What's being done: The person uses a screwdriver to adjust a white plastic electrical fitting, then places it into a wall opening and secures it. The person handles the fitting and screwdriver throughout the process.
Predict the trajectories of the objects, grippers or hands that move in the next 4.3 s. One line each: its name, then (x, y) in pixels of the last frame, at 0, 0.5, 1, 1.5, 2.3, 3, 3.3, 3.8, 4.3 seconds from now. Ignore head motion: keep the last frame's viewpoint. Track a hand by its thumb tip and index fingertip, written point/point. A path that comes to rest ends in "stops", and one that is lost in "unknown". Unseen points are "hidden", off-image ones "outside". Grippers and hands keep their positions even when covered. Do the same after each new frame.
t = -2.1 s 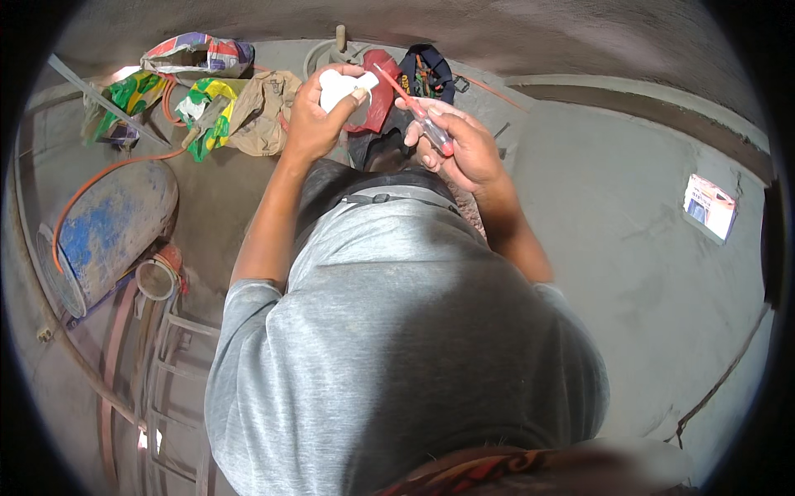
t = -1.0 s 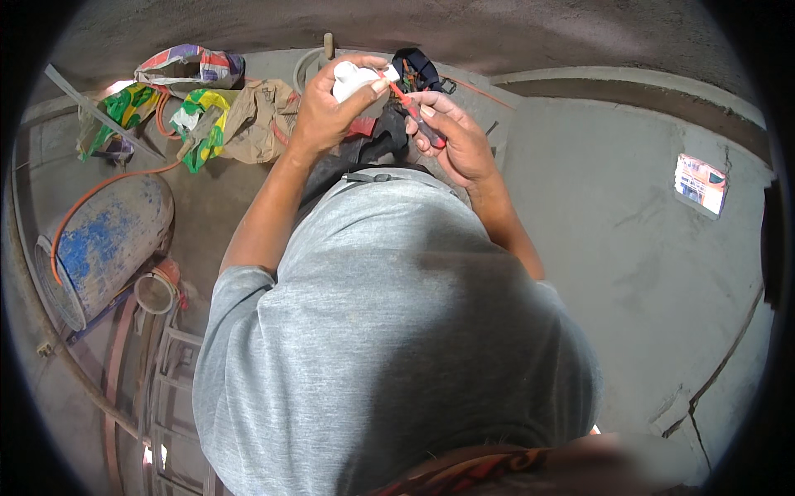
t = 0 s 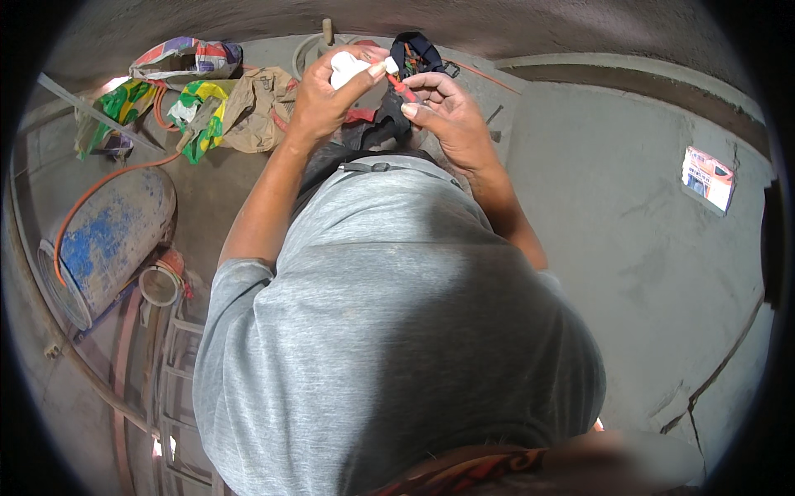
white plastic junction box: (352, 68) (354, 81) (369, 107) (338, 173) (346, 210) (339, 192) (341, 189) (341, 185) (338, 198)
red screwdriver: (404, 91) (398, 98) (404, 105) (430, 120) hidden hidden hidden hidden hidden
left hand: (376, 71)/(379, 62) (379, 81)/(387, 77) (360, 71)/(377, 88) (339, 158)/(342, 161) (337, 197)/(341, 206) (331, 175)/(335, 194) (334, 170)/(335, 192) (332, 168)/(335, 189) (330, 183)/(333, 196)
right hand: (405, 107)/(404, 84) (407, 102)/(394, 98) (413, 104)/(397, 109) (431, 126)/(427, 131) (409, 90)/(409, 83) (428, 81)/(432, 73) (427, 85)/(431, 78) (413, 102)/(418, 96) (414, 95)/(416, 92)

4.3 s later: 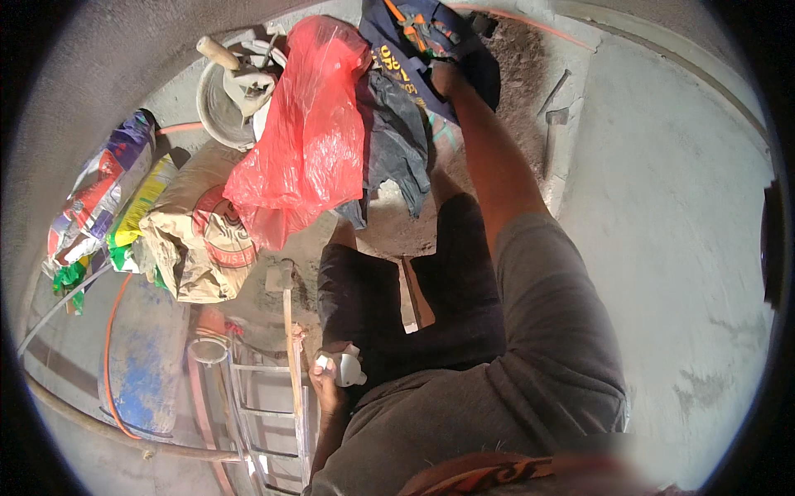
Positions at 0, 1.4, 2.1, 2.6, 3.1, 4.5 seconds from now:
white plastic junction box: (347, 367) (260, 383) outside outside outside outside
green-handled screwdriver: hidden (433, 345) outside outside outside outside
left hand: (329, 361)/(340, 345) (203, 397)/(232, 333) outside outside outside outside
right hand: (427, 71)/(429, 65) (451, 364)/(433, 349) outside outside outside outside

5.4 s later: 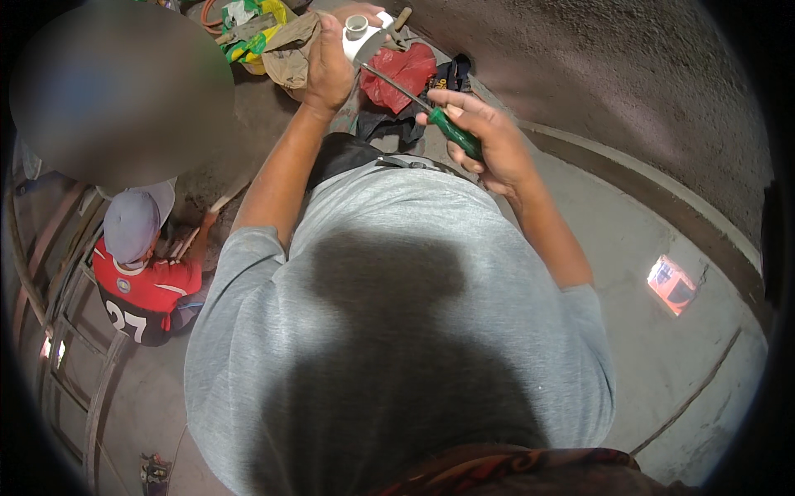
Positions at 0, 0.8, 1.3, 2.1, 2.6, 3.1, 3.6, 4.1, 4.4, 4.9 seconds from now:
white plastic junction box: (363, 40) (366, 47) (374, 44) (366, 50) (376, 52) (379, 58) (376, 51) stops
green-handled screwdriver: (429, 112) (425, 119) (438, 114) (429, 113) (427, 108) (438, 111) (432, 106) (432, 102) (437, 97) (430, 95)
left hand: (314, 20)/(369, 24) (350, 45)/(372, 34) (347, 29)/(382, 30) (328, 34)/(375, 37) (345, 31)/(387, 39) (348, 37)/(391, 43) (344, 29)/(387, 38) (350, 25)/(392, 37) stops
right hand: (449, 114)/(431, 100) (447, 122)/(423, 120) (454, 115)/(437, 111) (441, 116)/(444, 136) (445, 119)/(451, 123) (443, 119)/(454, 112) (436, 122)/(445, 108) (443, 117)/(450, 113) (444, 107)/(450, 102) (430, 105)/(446, 95)

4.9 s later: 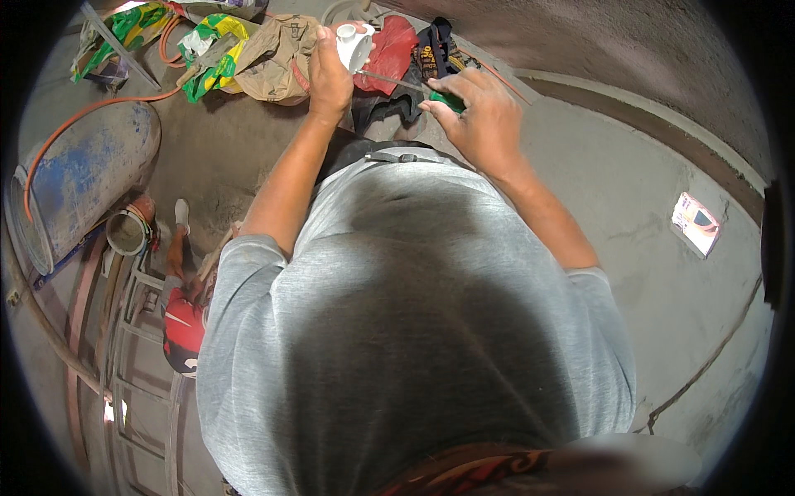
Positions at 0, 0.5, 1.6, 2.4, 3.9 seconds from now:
white plastic junction box: (353, 47) (358, 45) (367, 47) (376, 50) (387, 67)
green-handled screwdriver: (422, 91) (424, 97) (419, 100) (418, 95) (398, 77)
left hand: (317, 29)/(363, 30) (322, 25)/(369, 27) (339, 23)/(380, 34) (349, 25)/(386, 38) (367, 35)/(396, 49)
right hand: (425, 101)/(439, 86) (421, 113)/(441, 99) (434, 124)/(444, 114) (445, 115)/(437, 92) (389, 90)/(393, 82)

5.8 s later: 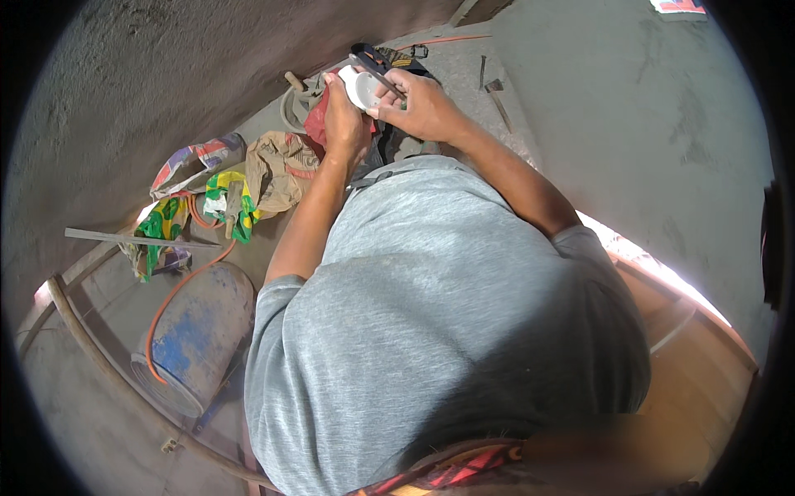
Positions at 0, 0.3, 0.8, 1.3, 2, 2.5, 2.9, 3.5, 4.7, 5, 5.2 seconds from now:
white plastic junction box: (361, 89) (363, 85) (343, 85) (343, 82) (343, 101) (333, 101) (333, 107) (323, 117) (329, 120) (328, 124) (328, 129)
green-handled screwdriver: (389, 87) (387, 83) (417, 77) (383, 100) (436, 88) (408, 115) (406, 118) (401, 129) (386, 118) (394, 126) (386, 125)
left hand: (325, 74)/(365, 69) (327, 72)/(365, 67) (299, 81)/(350, 58) (301, 82)/(353, 53) (345, 101)/(349, 84) (345, 106)/(346, 87) (346, 111)/(345, 93) (333, 112)/(327, 96) (343, 121)/(334, 105) (341, 125)/(335, 108) (341, 130)/(335, 115)
right hand: (374, 106)/(383, 101) (376, 96)/(382, 89) (391, 87)/(394, 77) (369, 116)/(366, 98) (441, 108)/(429, 79) (429, 127)/(407, 107) (425, 128)/(402, 109) (413, 123)/(392, 121) (405, 130)/(390, 110) (405, 128)/(397, 128) (400, 134)/(389, 124)

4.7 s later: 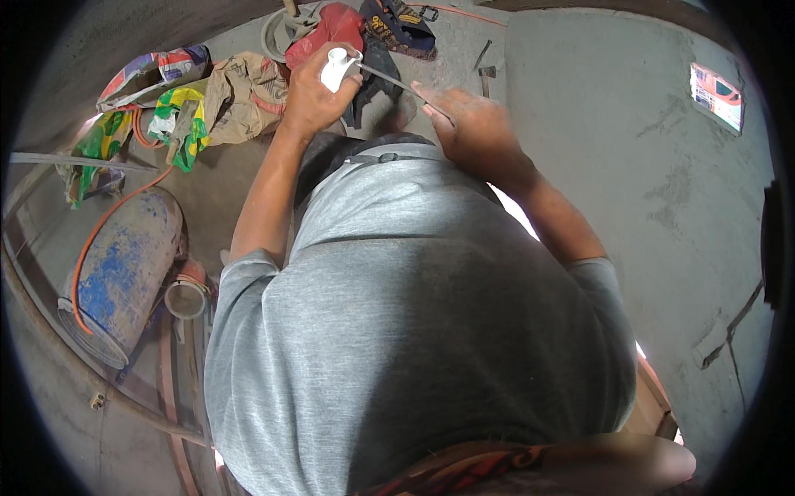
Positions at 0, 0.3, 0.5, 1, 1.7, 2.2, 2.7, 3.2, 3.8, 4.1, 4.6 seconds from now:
white plastic junction box: (338, 68) (335, 72) (331, 77) (331, 83) (336, 95) (335, 94) (338, 94) (340, 96) (339, 95) (338, 91) (347, 100)
green-handled screwdriver: (414, 93) (414, 102) (409, 99) (410, 101) (409, 113) (409, 112) (396, 102) (416, 115) (408, 110) stops
left hand: (354, 74)/(351, 53) (350, 78)/(350, 56) (346, 83)/(346, 64) (343, 92)/(343, 73) (351, 102)/(347, 84) (352, 104)/(348, 86) (353, 101)/(350, 86) (356, 101)/(351, 84) (354, 102)/(350, 86) (354, 96)/(349, 81) (361, 105)/(357, 89)
right hand: (431, 114)/(419, 85) (429, 111)/(413, 103) (422, 115)/(411, 98) (424, 107)/(406, 83) (427, 127)/(410, 104) (419, 125)/(406, 105) (426, 128)/(410, 108) (423, 117)/(410, 119) (424, 123)/(412, 107) (422, 113)/(417, 102) (429, 126)/(420, 115)

